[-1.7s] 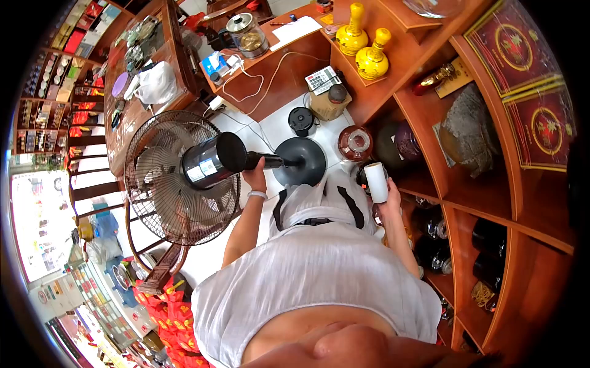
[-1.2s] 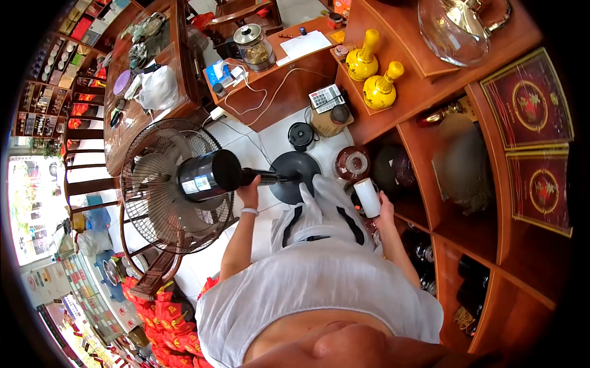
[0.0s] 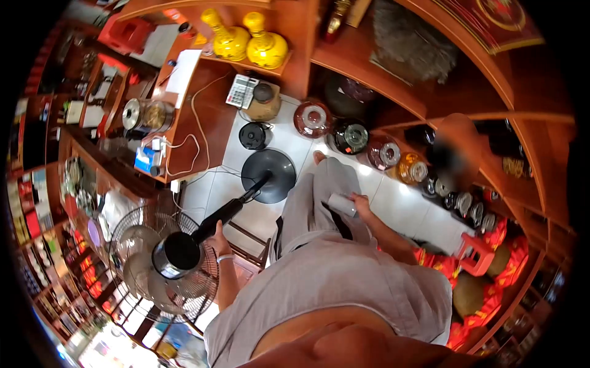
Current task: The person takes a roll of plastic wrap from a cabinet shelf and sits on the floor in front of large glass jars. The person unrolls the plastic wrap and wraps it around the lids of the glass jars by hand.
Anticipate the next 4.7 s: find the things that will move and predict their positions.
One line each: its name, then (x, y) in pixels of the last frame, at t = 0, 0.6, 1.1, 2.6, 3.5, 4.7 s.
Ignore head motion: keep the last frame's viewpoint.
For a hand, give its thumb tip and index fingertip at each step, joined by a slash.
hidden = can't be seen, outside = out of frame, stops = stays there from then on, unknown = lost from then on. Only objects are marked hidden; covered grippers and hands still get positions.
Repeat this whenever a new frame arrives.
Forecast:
roll of plastic wrap: (342, 205) (347, 238) (365, 179) (364, 157) (369, 168) (351, 159)
black round kettle: (254, 136) (254, 136) (254, 136) (249, 135) (250, 134) (277, 143)
left hand: (219, 222)/(210, 223) (297, 222)/(292, 221) (301, 218)/(299, 220) (256, 136)/(256, 130) (253, 137)/(255, 130) (348, 159)/(351, 150)
right hand: (351, 193)/(348, 199) (354, 232)/(348, 233) (373, 174)/(368, 174) (370, 152)/(366, 149) (376, 164)/(373, 160) (359, 155)/(354, 155)

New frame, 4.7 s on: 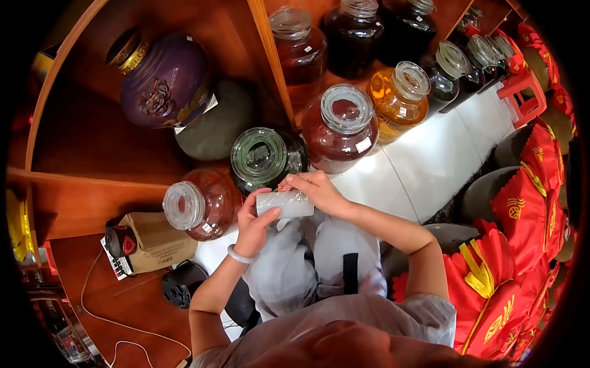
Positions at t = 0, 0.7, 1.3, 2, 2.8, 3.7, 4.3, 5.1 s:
roll of plastic wrap: (285, 204) (278, 228) (238, 256) (239, 249) (239, 247) (229, 265) (229, 277) (211, 291)
left hand: (276, 211)/(268, 190) (263, 222)/(269, 206) (222, 238)/(244, 234) (211, 249)/(232, 230) (236, 248)/(240, 231) (225, 264)/(232, 250) (221, 280)/(226, 267) (207, 289)/(212, 279)
right hand: (289, 179)/(283, 188) (280, 208)/(279, 214) (267, 252)/(255, 233) (243, 240)/(243, 240) (245, 222)/(243, 229) (250, 225)/(248, 235) (256, 235)/(257, 237) (277, 254)/(285, 255)

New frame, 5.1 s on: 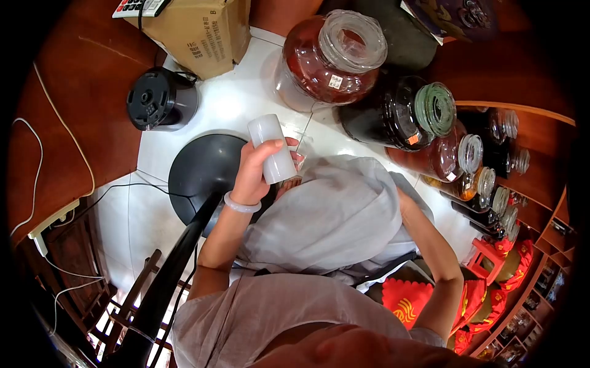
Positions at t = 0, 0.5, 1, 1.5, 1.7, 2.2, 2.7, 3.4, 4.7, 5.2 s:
roll of plastic wrap: (272, 148) (294, 148) (325, 146) (353, 142) (351, 141) (352, 142) (340, 142) (343, 139) (387, 102) (389, 102)
green-tinted glass jar lid: (435, 109) (435, 109) (435, 109) (435, 106) (427, 103) (425, 104) (425, 104) (453, 98) (479, 206) (477, 203)
left hand: (278, 142)/(284, 135) (298, 141)/(304, 135) (331, 138)/(330, 133) (362, 135)/(356, 129) (360, 134)/(353, 128) (361, 135)/(354, 129) (348, 134)/(342, 128) (352, 135)/(347, 128) (398, 120)/(385, 105) (403, 122)/(387, 106)
right hand: (369, 181)/(359, 185) (374, 179)/(364, 180) (394, 176)/(390, 167) (444, 128)/(464, 99) (430, 126)/(448, 85) (428, 131)/(441, 84) (429, 128)/(440, 85) (458, 122)/(473, 83) (466, 193)/(455, 181) (465, 193)/(454, 180)

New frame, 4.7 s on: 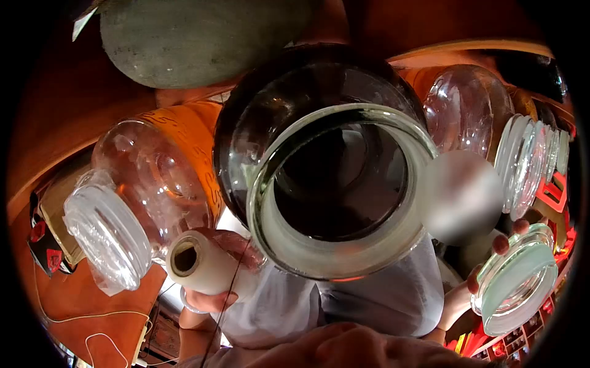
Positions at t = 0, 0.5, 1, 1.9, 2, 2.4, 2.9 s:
roll of plastic wrap: (210, 265) (213, 260) (217, 257) (198, 332) (202, 334) (204, 345) (196, 343)
green-tinted glass jar lid: (516, 281) (514, 275) (511, 267) (375, 249) (374, 244) (343, 204) (320, 188)
left hand: (232, 307)/(225, 245) (240, 310)/(229, 247) (247, 284)/(224, 228) (205, 341)/(196, 312) (207, 345)/(198, 314) (212, 355)/(200, 325) (202, 351)/(195, 327)
right hand: (496, 265)/(486, 217) (493, 265)/(484, 213) (493, 273)/(488, 207) (328, 345)/outside (325, 341)/outside (306, 313)/(264, 231) (304, 281)/(242, 201)

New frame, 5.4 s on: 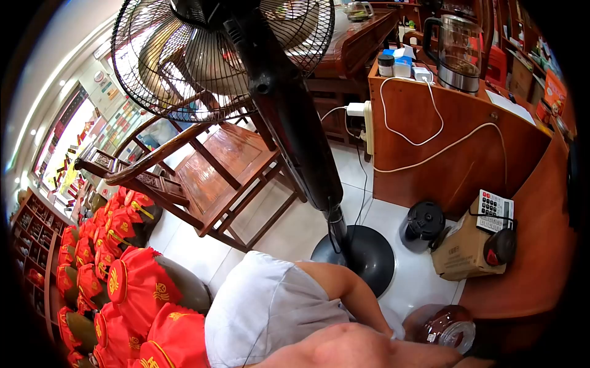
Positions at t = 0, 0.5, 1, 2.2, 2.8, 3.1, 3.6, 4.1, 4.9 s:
roll of plastic wrap: hidden hidden (418, 361) outside outside outside outside outside outside

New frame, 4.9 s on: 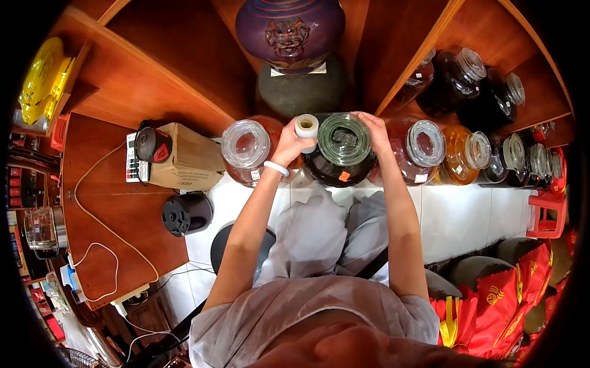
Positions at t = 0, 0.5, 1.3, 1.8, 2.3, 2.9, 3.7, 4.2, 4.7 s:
roll of plastic wrap: (307, 132) (305, 142) (310, 154) (316, 163) (338, 179) (351, 183) (386, 166) (390, 149) (388, 136)
left hand: (316, 142)/(313, 122) (317, 155)/(314, 132) (324, 164)/(313, 148) (329, 171)/(317, 158) (351, 185)/(340, 176) (359, 189)/(335, 166) (334, 172)/(317, 136) (350, 122)/(345, 106) (368, 122)/(368, 122)
right hand: (360, 114)/(352, 114) (362, 116)/(353, 115) (363, 117)/(355, 116) (347, 133)/(354, 115) (348, 130)/(354, 117) (349, 203)/(359, 170) (373, 175)/(387, 155) (379, 158)/(393, 138) (379, 145)/(391, 127)

